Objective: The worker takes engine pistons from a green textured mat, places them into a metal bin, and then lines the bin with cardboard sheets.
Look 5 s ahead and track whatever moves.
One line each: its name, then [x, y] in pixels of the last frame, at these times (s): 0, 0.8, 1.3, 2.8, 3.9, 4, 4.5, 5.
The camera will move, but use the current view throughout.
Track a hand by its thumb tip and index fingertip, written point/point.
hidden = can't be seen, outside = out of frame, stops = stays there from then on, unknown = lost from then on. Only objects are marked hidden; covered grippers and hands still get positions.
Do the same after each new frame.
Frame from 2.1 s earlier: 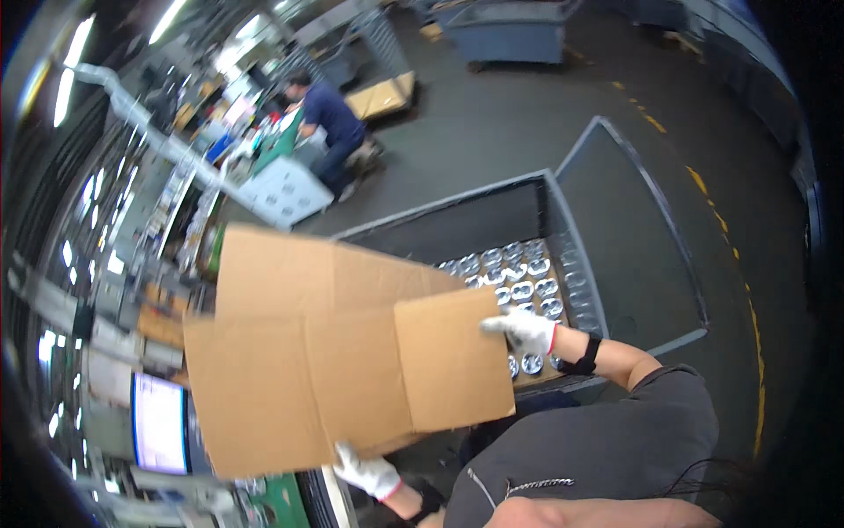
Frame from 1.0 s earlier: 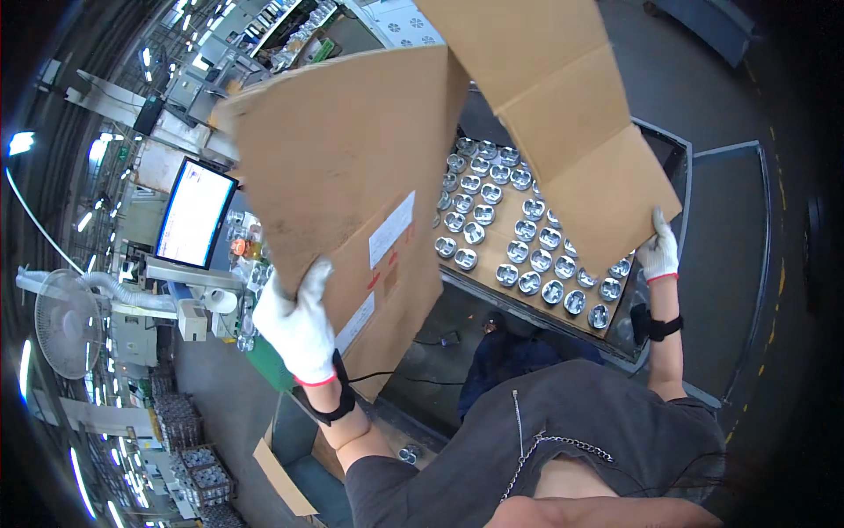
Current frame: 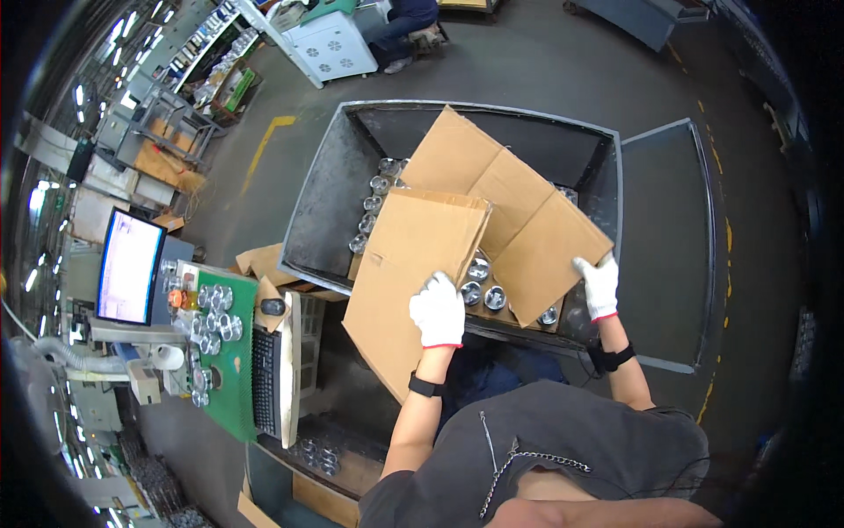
narrow creased cardboard strip: [514, 211] [499, 313] [491, 310] [491, 311] [485, 309] [485, 310] [487, 313] [487, 302]
large flattened cardboard box with flaps: [409, 277] [398, 285] [393, 285] [401, 245] [407, 275] [408, 276] [403, 284] [403, 291]
left hand: [456, 293]/[439, 284] [451, 293]/[433, 282] [463, 291]/[419, 269] [422, 277]/[400, 252] [433, 199]/[424, 179] [435, 198]/[425, 180] [453, 232]/[426, 190] [380, 389]/[387, 405]
right hand: [577, 260]/[594, 235] [452, 277]/[471, 269] [445, 265]/[461, 263] [434, 271]/[450, 268] [433, 268]/[447, 265] [432, 265]/[448, 264] [442, 270]/[457, 270] [454, 259]/[472, 260]

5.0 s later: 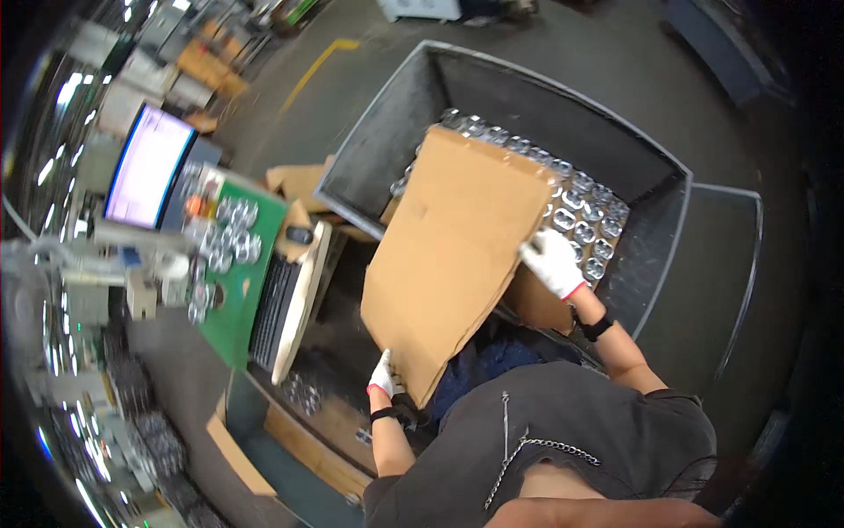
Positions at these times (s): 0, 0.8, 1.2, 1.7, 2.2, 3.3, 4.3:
narrow creased cardboard strip: [538, 301] [540, 299] [534, 294] [513, 282] [558, 271] [620, 318] hidden
large flattened cardboard box with flaps: [448, 257] [435, 270] [424, 268] [352, 252] [416, 155] [494, 154] [470, 232]
left hand: [390, 348]/[390, 364] [362, 365]/[378, 361] [348, 344]/[354, 340] [332, 272]/[327, 255] [345, 208]/[353, 185] [381, 160]/[386, 141] [375, 246]/[379, 214]
right hand: [521, 246]/[535, 252] [535, 239]/[537, 234] [522, 244]/[528, 236] [520, 270]/[516, 257] [585, 257]/[579, 241] [643, 308]/[650, 293] [573, 296]/[588, 257]

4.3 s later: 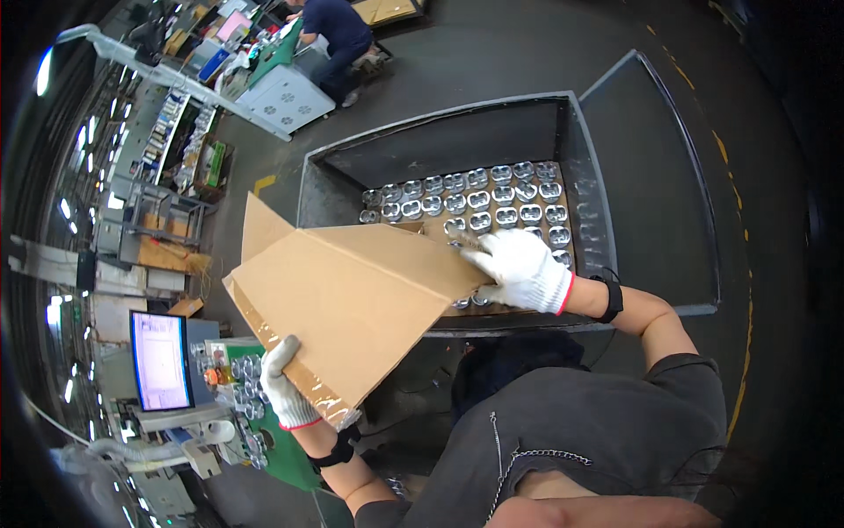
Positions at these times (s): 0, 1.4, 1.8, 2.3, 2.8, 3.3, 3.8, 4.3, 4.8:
narrow creased cardboard strip: hidden [468, 201] hidden hidden hidden [539, 220] [584, 234] [548, 214] [500, 245]
large flattened cardboard box with flaps: [350, 301] [448, 211] [408, 208] [439, 218] [409, 216] [445, 257] [463, 267] [463, 267] [433, 260]
left hand: [288, 343]/[295, 321] [383, 259]/[401, 269] [352, 283]/[367, 280] [360, 283]/[366, 281] [329, 290]/[333, 284] [359, 310]/[362, 308] [377, 325]/[382, 324] [373, 313]/[381, 315] [371, 284]/[368, 281]
right hand: [483, 290]/[471, 252] [391, 105]/[411, 102] [418, 87]/[429, 89] [508, 177]/[520, 174] [512, 164]/[523, 161] [536, 186]/[545, 193] [629, 201]/[636, 198] [605, 233]/[609, 227] [521, 295]/[533, 284]

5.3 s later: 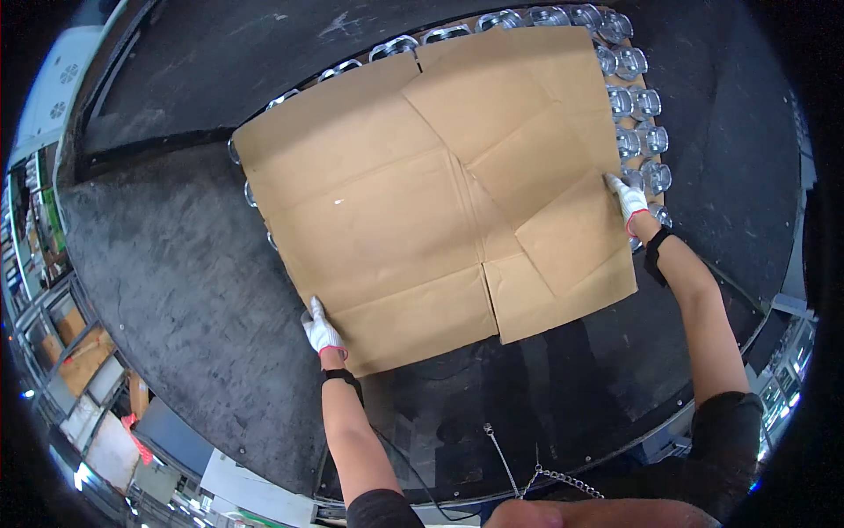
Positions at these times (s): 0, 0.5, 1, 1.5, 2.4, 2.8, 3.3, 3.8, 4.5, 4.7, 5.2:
narrow creased cardboard strip: [517, 152] [502, 145] [518, 146] [503, 148] [552, 121] [622, 102] [622, 103] [637, 102] [626, 103] stops
large flattened cardboard box with flaps: [409, 218] [399, 211] [413, 207] [392, 207] [455, 170] [455, 170] [455, 170] [451, 171] [434, 177] stops
left hand: [314, 298]/[311, 303] [302, 306]/[311, 305] [318, 312]/[321, 316] [342, 311]/[330, 320] [507, 230]/[481, 223] [558, 235]/[535, 231] [530, 262]/[521, 263] [487, 297]/[507, 306] stops
right hand: [608, 174]/[613, 175] [607, 161]/[604, 163] [611, 166]/[611, 166] [586, 180]/[593, 173] [589, 203]/[590, 194] [655, 164]/[653, 160] [659, 155]/[666, 146] [623, 205]/[611, 220] [627, 204]/[614, 226] [622, 207]/[612, 229] [628, 197]/[617, 226]

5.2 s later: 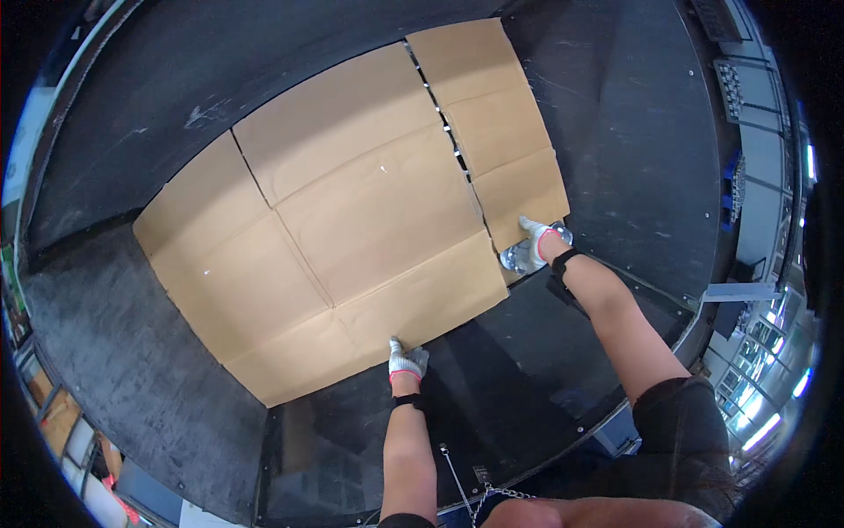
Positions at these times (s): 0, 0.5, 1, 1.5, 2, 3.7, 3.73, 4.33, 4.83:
large flattened cardboard box with flaps: [327, 227] [322, 228] [304, 251] stops
left hand: [391, 334]/[410, 337] [375, 341]/[394, 354] [516, 437]/[515, 388] outside outside outside outside outside outside
right hand: [523, 216]/[518, 247] [517, 220]/[513, 243] [443, 427]/[428, 406] [394, 511]/[352, 505] [367, 490]/[338, 484] [324, 428]/[314, 415] [322, 426]/[312, 414] [357, 435]/[358, 421] [413, 486]/[407, 473]

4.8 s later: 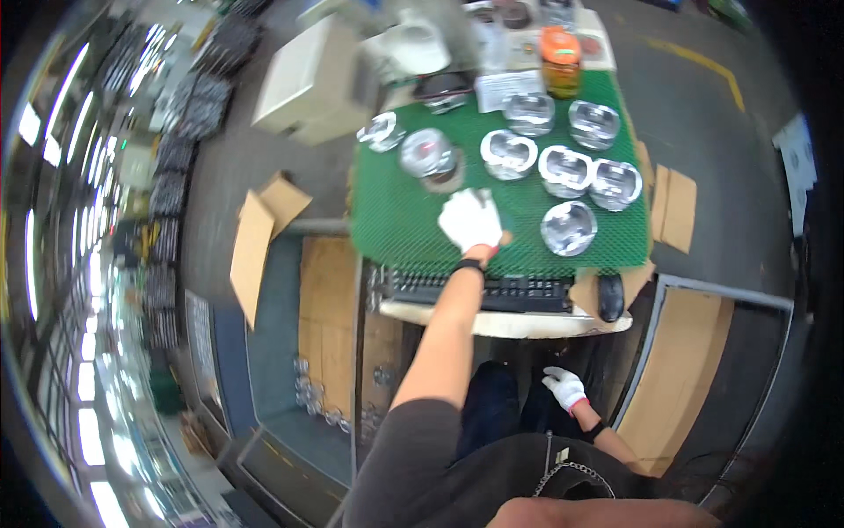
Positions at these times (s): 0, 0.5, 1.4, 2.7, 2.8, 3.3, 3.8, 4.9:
bunch of folded cardboard sheets: [257, 242] [257, 242] [257, 242] [292, 375] [292, 385] [262, 466] [310, 522] [306, 442]
left hand: [485, 191]/[476, 202] [468, 363]/[474, 348] [369, 440]/[372, 437] [289, 449]/[299, 434] [300, 457]/[308, 443] [317, 489]/[320, 470] [313, 506]/[313, 489] [363, 509]/[365, 505]
right hand: [545, 379]/[546, 372] [556, 404]/[558, 391] [297, 342]/[314, 341] [300, 373]/[305, 366] [288, 391]/[292, 384] [291, 482]/[296, 466] [285, 474]/[276, 471] [290, 408]/[291, 418]

